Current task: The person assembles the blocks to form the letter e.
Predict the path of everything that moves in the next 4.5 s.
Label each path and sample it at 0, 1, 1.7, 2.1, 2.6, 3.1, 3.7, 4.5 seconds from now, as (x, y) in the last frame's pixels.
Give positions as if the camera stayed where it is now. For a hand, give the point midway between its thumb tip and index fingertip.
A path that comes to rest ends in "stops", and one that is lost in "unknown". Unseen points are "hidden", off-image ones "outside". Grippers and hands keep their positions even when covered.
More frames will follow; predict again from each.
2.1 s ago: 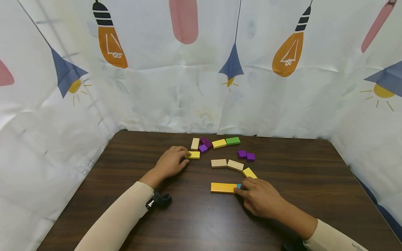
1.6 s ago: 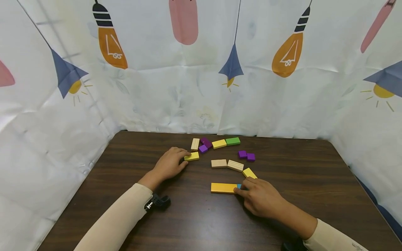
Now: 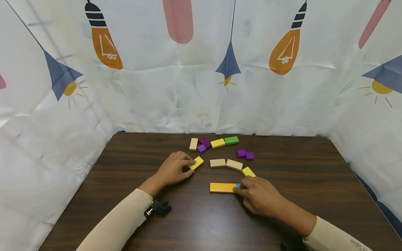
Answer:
yellow rectangular block: (196, 163) (202, 170) stops
left hand: (188, 169) (194, 176) (194, 176) (195, 177) (195, 174) (188, 158) (186, 147) (188, 146)

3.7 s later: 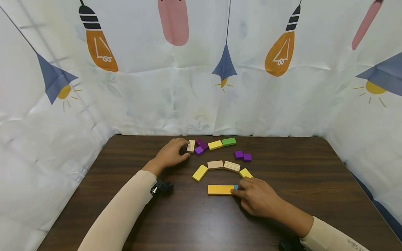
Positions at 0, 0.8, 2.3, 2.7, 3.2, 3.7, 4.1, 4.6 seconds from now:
natural wood rectangular block: (191, 146) (191, 146) (190, 162) (193, 173) (194, 183) (194, 189) stops
left hand: (183, 149) (185, 148) (182, 166) (185, 179) (187, 189) (186, 195) stops
right hand: (231, 197) (232, 197) (231, 198) (231, 198) (232, 198) (228, 200) stops

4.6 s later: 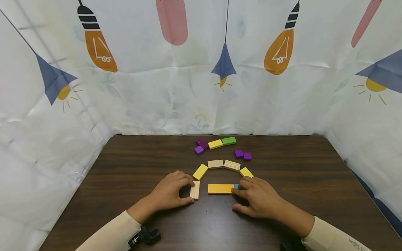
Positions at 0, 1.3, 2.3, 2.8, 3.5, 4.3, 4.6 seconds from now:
left hand: (187, 195) (187, 195) (187, 160) (191, 154) stops

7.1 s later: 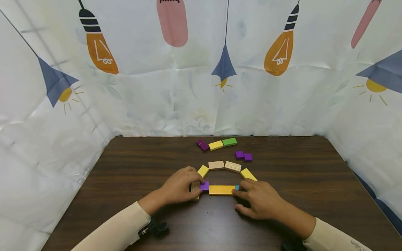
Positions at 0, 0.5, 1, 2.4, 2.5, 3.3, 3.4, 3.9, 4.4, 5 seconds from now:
left hand: (196, 189) (197, 192) (197, 193) (200, 192) (200, 192) (197, 166) (196, 163) (194, 152) (196, 149) (196, 149)

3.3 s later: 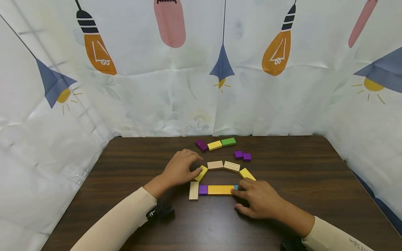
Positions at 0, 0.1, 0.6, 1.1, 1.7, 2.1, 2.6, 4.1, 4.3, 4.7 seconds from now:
dark purple rectangular block: (202, 145) (202, 145) (202, 145) (202, 145) (202, 145) (202, 145) (199, 148) (199, 168) (199, 172) (198, 178)
left hand: (196, 167) (195, 163) (193, 152) (195, 149) (195, 149) (195, 149) (192, 150) (191, 174) (190, 178) (190, 186)

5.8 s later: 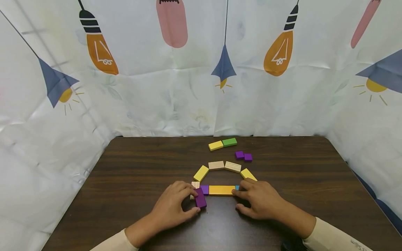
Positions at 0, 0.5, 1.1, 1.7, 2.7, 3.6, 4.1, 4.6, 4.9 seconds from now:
dark purple rectangular block: (200, 198) (199, 206) (198, 210) (198, 212) stops
left hand: (191, 206) (190, 214) (189, 220) (190, 222) (191, 220) (192, 214) (206, 197) (211, 194) (211, 193)

